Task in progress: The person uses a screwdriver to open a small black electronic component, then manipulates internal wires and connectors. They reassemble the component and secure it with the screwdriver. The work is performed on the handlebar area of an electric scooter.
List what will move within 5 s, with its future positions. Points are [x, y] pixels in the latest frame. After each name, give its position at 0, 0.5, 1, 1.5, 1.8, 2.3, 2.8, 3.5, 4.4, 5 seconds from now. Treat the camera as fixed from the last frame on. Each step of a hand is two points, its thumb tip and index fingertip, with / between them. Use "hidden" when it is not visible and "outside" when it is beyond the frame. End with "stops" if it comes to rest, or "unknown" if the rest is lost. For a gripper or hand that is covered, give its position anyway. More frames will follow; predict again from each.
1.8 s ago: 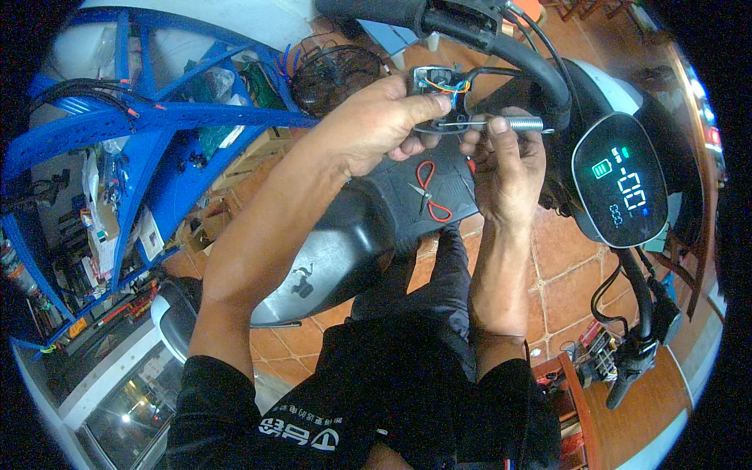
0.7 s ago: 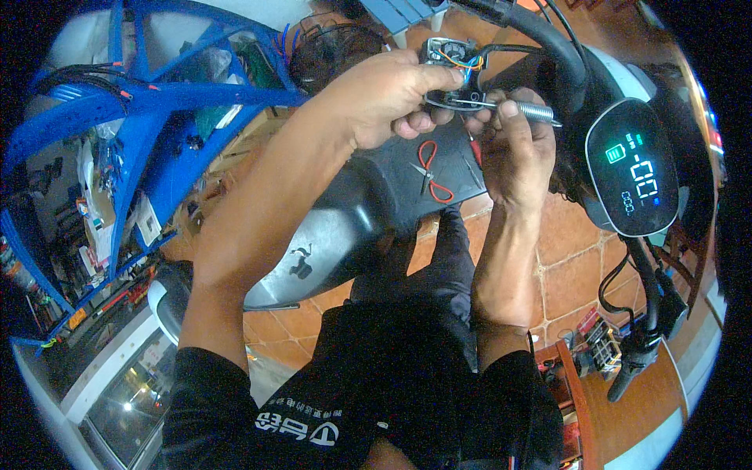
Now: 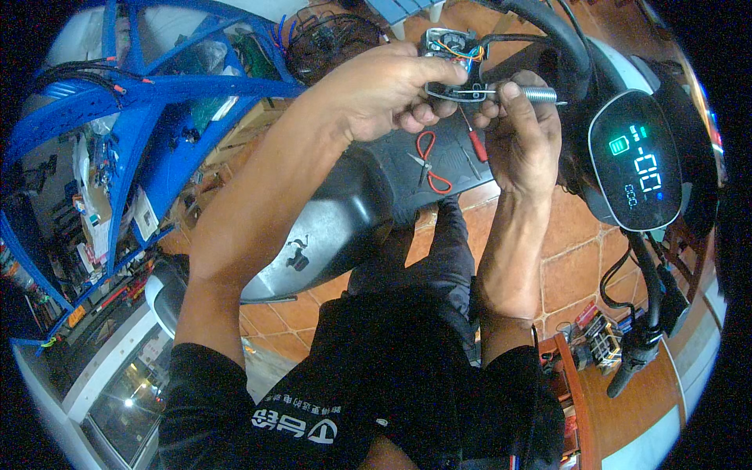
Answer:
black switch housing with colored wires: [454, 65] [453, 64] [455, 65] [456, 71] [455, 66] [480, 94] [495, 103] [512, 120] stops
silver coil spring with straight wire end: [529, 94] [531, 95] [533, 96] [527, 101] [553, 125] [525, 170] [531, 143] [546, 162] [548, 169] [537, 171]
left hand: [463, 76]/[460, 90] [456, 78]/[460, 88] [461, 76]/[466, 81] [463, 85]/[460, 95] [466, 81]/[462, 88] [500, 113]/[494, 101] [464, 64]/[507, 87] [502, 75]/[527, 99] [516, 106]/[517, 92] [526, 135]/[520, 93]
right hand: [513, 85]/[509, 86] [516, 85]/[514, 86] [518, 86]/[516, 88] [515, 90]/[510, 93] [538, 110]/[530, 107] [494, 177]/[520, 139] [495, 141]/[517, 111] [547, 163]/[556, 138] [546, 172]/[540, 149] [538, 173]/[539, 143]

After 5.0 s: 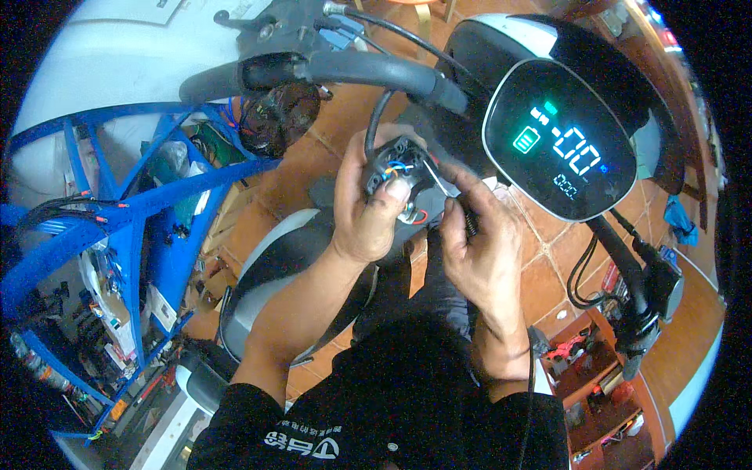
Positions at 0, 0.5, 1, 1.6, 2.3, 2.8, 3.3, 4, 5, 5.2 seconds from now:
black switch housing with colored wires: [399, 176] [400, 166] [404, 168] [400, 168] [397, 164] [399, 164] [402, 164] [397, 166] [384, 149] [379, 152]
silver coil spring with straight wire end: [454, 202] [451, 185] [451, 180] [443, 176] [441, 177] [439, 173] [437, 171] [440, 174] hidden hidden
left hand: [406, 187]/[404, 133] [423, 191]/[398, 124] [424, 194]/[405, 130] [419, 183]/[396, 133] [425, 179]/[388, 124] [420, 178]/[392, 133] [425, 178]/[383, 127] [416, 180]/[384, 134] [396, 166]/[379, 112] [394, 168]/[397, 113]
right hand: [455, 203]/[447, 172] [452, 185]/[445, 170] [447, 179]/[443, 171] [444, 178]/[439, 162] [441, 178]/[437, 162] [438, 175]/[436, 165] [435, 174]/[434, 160] [440, 175]/[434, 160] [442, 197]/[443, 187] [407, 197]/[414, 189]

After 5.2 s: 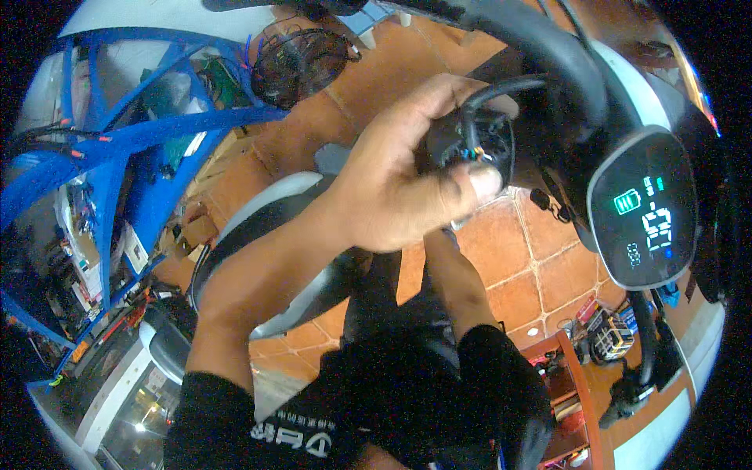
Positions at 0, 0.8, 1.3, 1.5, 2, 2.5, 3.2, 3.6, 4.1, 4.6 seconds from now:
black switch housing with colored wires: [475, 150] [470, 152] [460, 154] [469, 168] [476, 171] [478, 175] [477, 173] [472, 170] [473, 169] [466, 165]
slim metal screwdriver: hidden hidden [498, 217] [498, 233] [499, 252] [497, 239] [494, 239] [485, 224] [490, 224] [495, 234]
left hand: [505, 187]/[500, 105] [507, 159]/[513, 99] [418, 108]/[471, 93] [437, 151]/[468, 101] [452, 161]/[479, 108] [444, 142]/[487, 125] [447, 142]/[481, 113] [439, 140]/[476, 106] [436, 143]/[476, 107] [427, 142]/[470, 98]
right hand: [422, 184]/[430, 177] [440, 186]/[449, 176] [498, 244]/[496, 204] [503, 248]/[488, 210] [511, 242]/[481, 216] [504, 243]/[479, 212] [502, 250]/[479, 213] [482, 245]/[479, 206] [491, 248]/[492, 204] [495, 248]/[477, 208]

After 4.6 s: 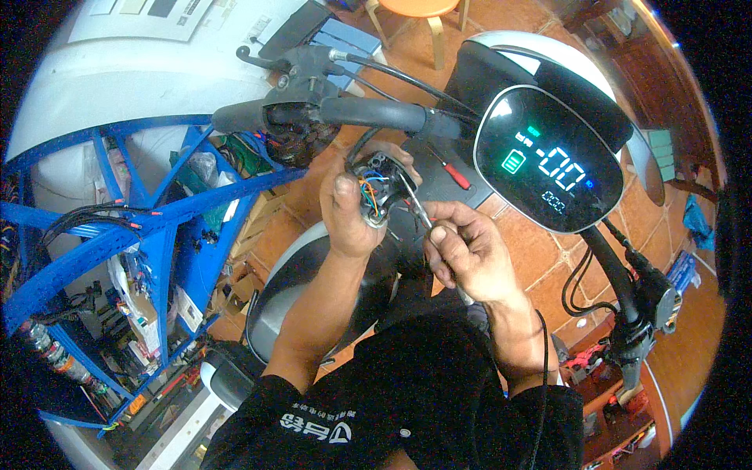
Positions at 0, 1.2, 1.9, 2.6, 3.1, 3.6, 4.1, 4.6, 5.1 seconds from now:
black switch housing with colored wires: [380, 187] [382, 184] [366, 198] [342, 196] [349, 184] [361, 188] [367, 187] [354, 185] [366, 143]
slim metal screwdriver: [430, 226] [426, 214] [434, 201] [404, 204] [399, 177] [417, 177] [422, 189] [442, 205] [457, 183]
left hand: [336, 184]/[387, 142] [345, 180]/[381, 144] [301, 150]/[373, 153] [277, 158]/[361, 155] [292, 153]/[378, 148] [300, 149]/[394, 164] [311, 150]/[381, 172] [290, 165]/[362, 147] [290, 135]/[342, 120]
right hand: [431, 235]/[414, 211] [431, 232]/[425, 200] [401, 232]/[416, 183] [376, 223]/[378, 191] [368, 200]/[373, 159] [373, 212]/[389, 179] [380, 217]/[395, 187] [445, 203]/[445, 197] [452, 191]/[456, 178]

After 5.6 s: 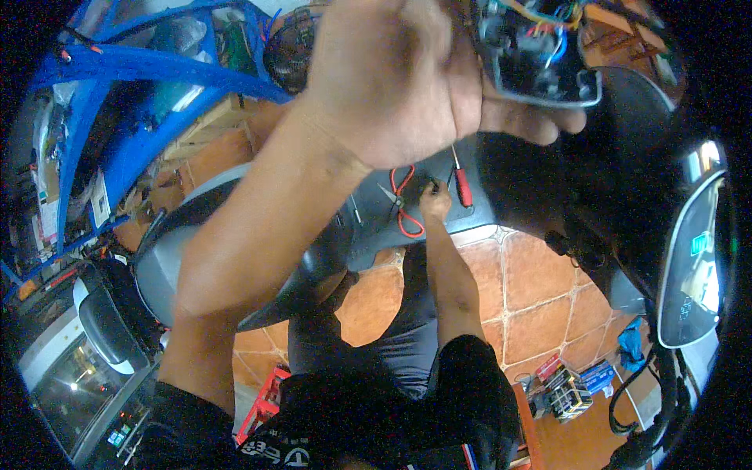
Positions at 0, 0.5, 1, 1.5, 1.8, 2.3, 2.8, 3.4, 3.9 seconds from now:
black switch housing with colored wires: [538, 49] [551, 64] [594, 42] [593, 53] [568, 43] [495, 32] [483, 24] [460, 37] [462, 32]
small black plastic switch cover: hidden [222, 310] [222, 310] [220, 307] [260, 293] [560, 175] [524, 32] [556, 27] [499, 37]
left hand: outside outside/[557, 27] outside/[577, 25] outside/[580, 37] outside/[567, 20] outside/[508, 17] outside outside outside
right hand: [430, 181]/[434, 179] [381, 187]/[382, 174] [234, 278]/[233, 268] [229, 306]/[222, 296] [270, 293]/[278, 279] [569, 191]/[577, 166] [573, 50]/[581, 14] [591, 55]/[605, 24] [564, 57]/[580, 5]

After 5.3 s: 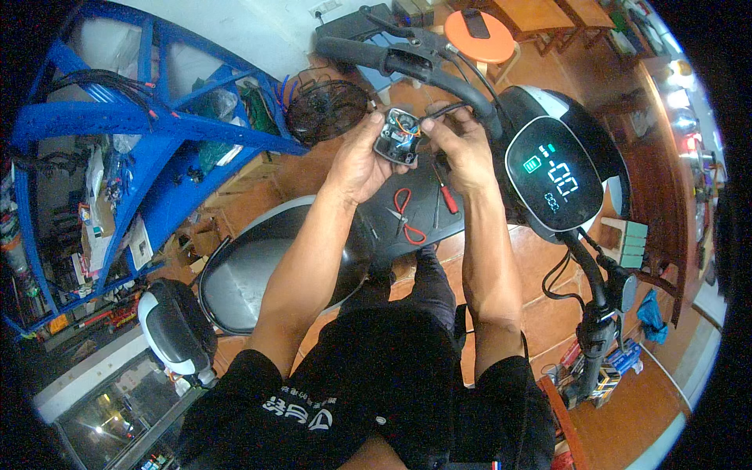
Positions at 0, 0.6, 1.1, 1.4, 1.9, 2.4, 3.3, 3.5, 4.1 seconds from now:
black switch housing with colored wires: [398, 137] [397, 133] [400, 135] [401, 133] [400, 126] [398, 126] [399, 115] stops
left hand: [373, 112]/[405, 112] [371, 111]/[402, 108] [374, 113]/[403, 108] [406, 130]/[407, 111] [408, 123]/[402, 104] [409, 121]/[402, 103] [409, 119]/[402, 96] [407, 126]/[403, 94] [414, 118]/[406, 94]
right hand: [424, 120]/[428, 115] [422, 130]/[427, 121] [420, 130]/[422, 123] [416, 134]/[426, 127] [420, 151]/[426, 129] [407, 164]/[420, 127] [424, 114]/[439, 106] [424, 111]/[436, 102] [455, 118]/[447, 132]

